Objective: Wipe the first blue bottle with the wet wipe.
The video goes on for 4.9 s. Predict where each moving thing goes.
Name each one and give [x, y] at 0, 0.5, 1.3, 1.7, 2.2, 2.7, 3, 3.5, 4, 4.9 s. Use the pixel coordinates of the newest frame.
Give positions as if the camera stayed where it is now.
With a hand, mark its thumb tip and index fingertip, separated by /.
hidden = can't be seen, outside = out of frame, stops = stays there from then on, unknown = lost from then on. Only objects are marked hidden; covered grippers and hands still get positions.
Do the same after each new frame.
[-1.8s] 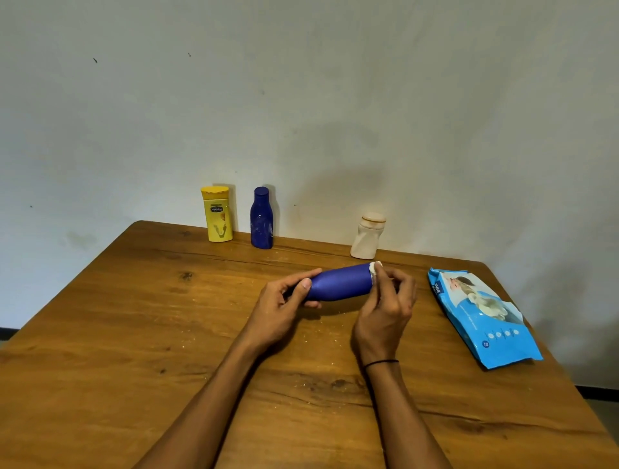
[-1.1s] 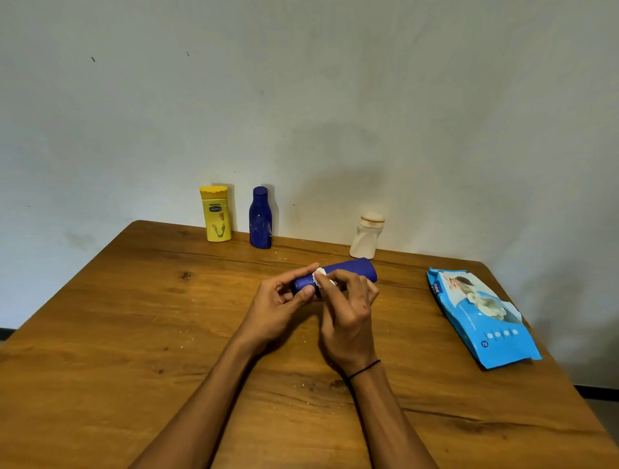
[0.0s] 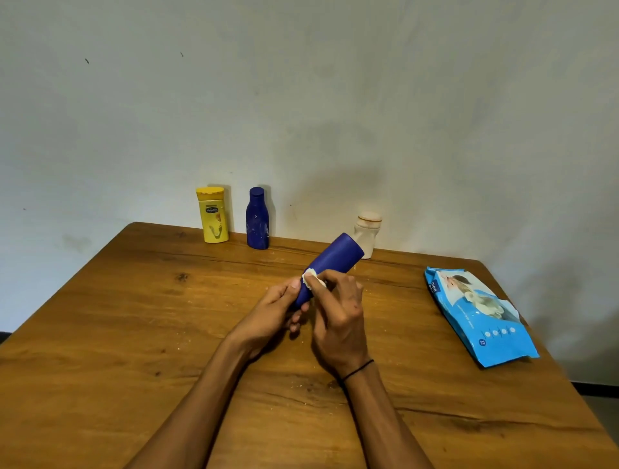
blue plastic bottle: [327, 266] [331, 285] [324, 273] [326, 281] [318, 272] [306, 264] [311, 266] [317, 281] [305, 277] [315, 288]
white wet wipe: [310, 278] [360, 266] [311, 278] [343, 266] [328, 270] [323, 282] [325, 274] [366, 274] [327, 289] [319, 276]
left hand: [305, 279]/[319, 290] [317, 293]/[328, 294] [303, 278]/[320, 279] [304, 281]/[317, 297] [298, 276]/[314, 291] [280, 266]/[297, 252] [280, 261]/[302, 253] [294, 276]/[310, 275] [307, 286]/[304, 270] [319, 296]/[317, 275]
right hand: [321, 299]/[315, 270] [363, 282]/[367, 260] [320, 303]/[314, 271] [353, 290]/[355, 258] [337, 291]/[335, 263] [329, 300]/[322, 275] [338, 290]/[337, 271] [371, 277]/[373, 262] [323, 287]/[317, 277] [327, 289]/[327, 270]

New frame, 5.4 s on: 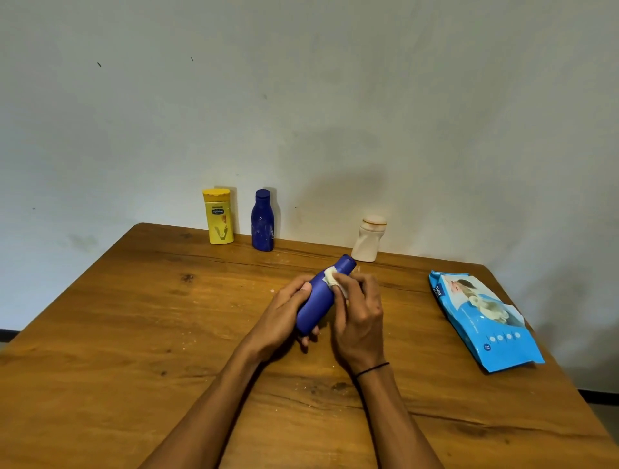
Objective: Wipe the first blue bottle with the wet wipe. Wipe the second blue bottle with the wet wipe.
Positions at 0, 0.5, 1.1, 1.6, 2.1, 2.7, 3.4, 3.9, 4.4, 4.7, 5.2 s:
blue plastic bottle: [321, 296] [307, 278] [318, 288] [323, 305] [306, 273] [319, 302] [295, 268] [314, 249] [337, 231] [337, 230] [333, 229]
white wet wipe: [332, 278] [302, 297] [334, 279] [342, 276] [300, 296] [340, 276] [309, 296] [356, 281] [356, 280] [357, 280] [351, 279]
left hand: [311, 282]/[325, 280] [279, 269]/[310, 272] [325, 295]/[328, 281] [315, 286]/[334, 282] [282, 271]/[312, 281] [336, 308]/[331, 286] [289, 266]/[301, 263] [308, 259]/[305, 240] [325, 238]/[325, 224] [325, 250]/[318, 228] [276, 248]/[257, 237]
right hand: [340, 289]/[338, 272] [313, 308]/[308, 301] [339, 292]/[337, 282] [348, 286]/[345, 280] [310, 309]/[307, 300] [348, 285]/[348, 274] [318, 304]/[314, 299] [360, 285]/[366, 275] [359, 283]/[365, 275] [359, 284]/[366, 275] [353, 282]/[358, 274]

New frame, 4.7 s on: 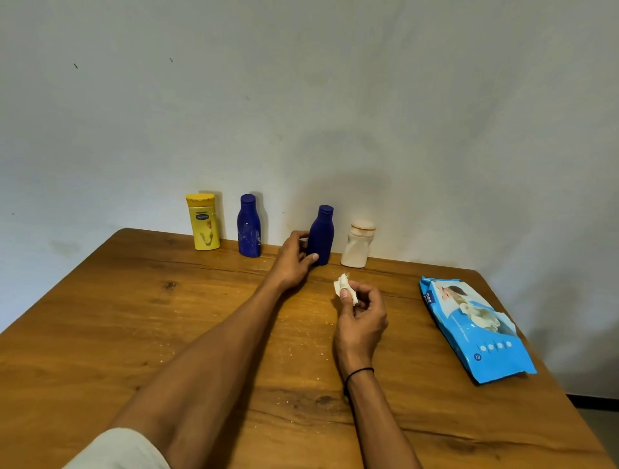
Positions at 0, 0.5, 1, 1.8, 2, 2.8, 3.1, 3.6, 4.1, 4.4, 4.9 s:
blue plastic bottle with label: [249, 226] [249, 226] [249, 224] [284, 276] [286, 279] [305, 296] [308, 297] [311, 297] [304, 281] [305, 277] [298, 281]
white wet wipe: [344, 287] [338, 287] [326, 287] [321, 286] [322, 281] [305, 276] [321, 269] [335, 265] [291, 291] [303, 274] [296, 292]
left hand: [313, 255]/[307, 233] [263, 254]/[243, 243] [266, 241]/[233, 229] [264, 280]/[289, 290] [268, 281]/[292, 294] [285, 288]/[310, 301] [288, 290]/[313, 301] [289, 293]/[313, 302] [284, 285]/[310, 287] [295, 290]/[314, 290] [292, 288]/[308, 286]
right hand: [347, 291]/[354, 282] [340, 289]/[345, 281] [329, 290]/[333, 282] [324, 290]/[325, 280] [325, 287]/[328, 276] [314, 292]/[316, 269] [327, 287]/[333, 263] [343, 281]/[348, 259] [302, 306]/[301, 281] [311, 287]/[313, 265] [306, 302]/[303, 281]

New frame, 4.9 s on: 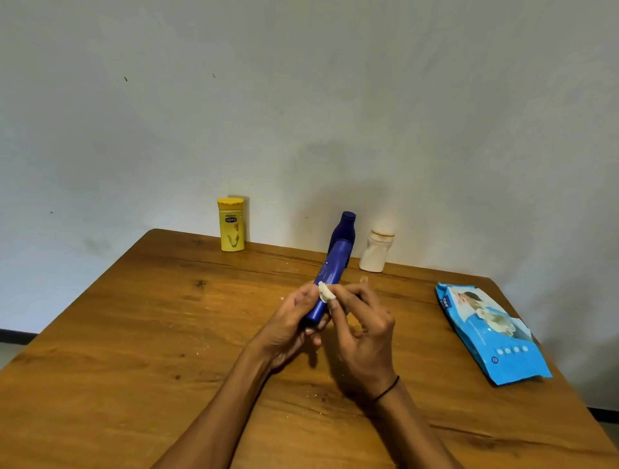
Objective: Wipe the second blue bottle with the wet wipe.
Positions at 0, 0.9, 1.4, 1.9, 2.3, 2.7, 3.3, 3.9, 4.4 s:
blue plastic bottle with label: [328, 281] [329, 279] [332, 288] [325, 282] [325, 284] [320, 281] [327, 283] [331, 281] [323, 266]
white wet wipe: [326, 292] [318, 299] [341, 261] [314, 296] [329, 279] [310, 308] [336, 252] [331, 261] [317, 283]
left hand: [324, 287]/[334, 287] [308, 277]/[330, 294] [317, 282]/[331, 278] [298, 274]/[327, 282] [304, 277]/[325, 281] [297, 273]/[322, 274] [308, 278]/[328, 274] [314, 279]/[334, 275] [323, 285]/[324, 259]
right hand: [336, 301]/[333, 282] [328, 312]/[326, 292] [348, 276]/[349, 258] [323, 313]/[319, 291] [339, 293]/[337, 273] [316, 324]/[313, 302] [341, 265]/[343, 249] [339, 272]/[343, 255] [330, 294]/[328, 275]

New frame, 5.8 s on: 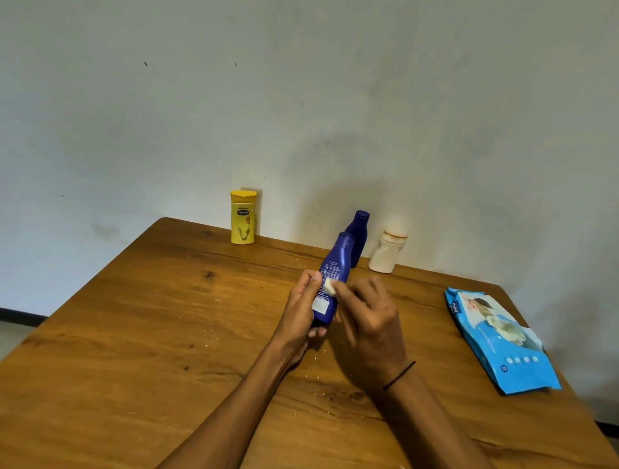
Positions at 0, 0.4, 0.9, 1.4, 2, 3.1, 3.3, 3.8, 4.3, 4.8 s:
blue plastic bottle with label: [332, 278] [341, 283] [337, 280] [336, 282] [332, 285] [324, 276] [319, 277] [320, 281] [320, 282] [331, 284]
white wet wipe: [330, 286] [340, 278] [370, 232] [357, 253] [349, 256] [315, 315] [316, 318] [336, 318] [331, 307] [333, 306]
left hand: [322, 275]/[329, 284] [331, 277]/[339, 285] [320, 277]/[334, 278] [346, 304]/[339, 273] [326, 287]/[342, 291] [328, 282]/[341, 285] [323, 281]/[338, 284] [323, 279]/[336, 284] [320, 279]/[339, 284] [333, 280]/[349, 292]
right hand: [337, 299]/[341, 279] [338, 295]/[350, 273] [378, 244]/[382, 229] [365, 268]/[366, 247] [357, 271]/[358, 249] [307, 336]/[312, 311] [310, 339]/[315, 315] [322, 340]/[329, 321] [319, 327]/[327, 299] [326, 325]/[332, 299]

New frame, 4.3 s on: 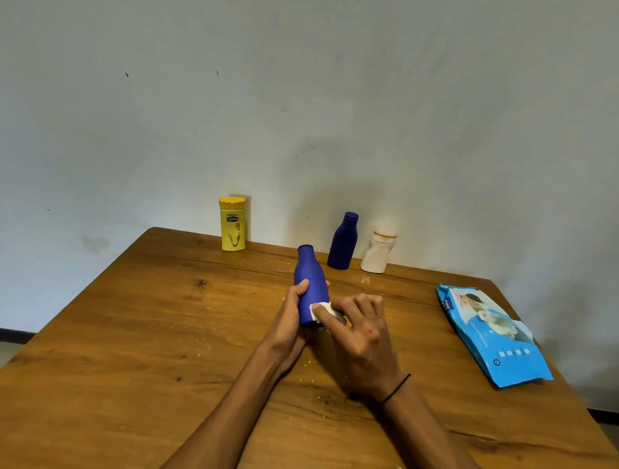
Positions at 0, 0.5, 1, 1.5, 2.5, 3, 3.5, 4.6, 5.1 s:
blue plastic bottle with label: [311, 285] [322, 287] [323, 287] [329, 288] [327, 283] [318, 285] [312, 281] [317, 285] [306, 276]
white wet wipe: [322, 310] [324, 309] [338, 282] [322, 306] [319, 304] [331, 277] [315, 310] [318, 304] [310, 300]
left hand: [310, 283]/[330, 287] [324, 283]/[340, 294] [325, 282]/[335, 291] [313, 278]/[335, 269] [316, 278]/[331, 285] [306, 275]/[322, 279] [299, 275]/[314, 277] [303, 276]/[315, 277] [301, 269]/[327, 283]
right hand: [311, 331]/[318, 302] [318, 328]/[323, 302] [347, 285]/[340, 278] [334, 317]/[325, 297] [315, 329]/[324, 294] [337, 285]/[338, 277] [311, 329]/[314, 306] [320, 318]/[320, 299] [318, 308]/[310, 300]

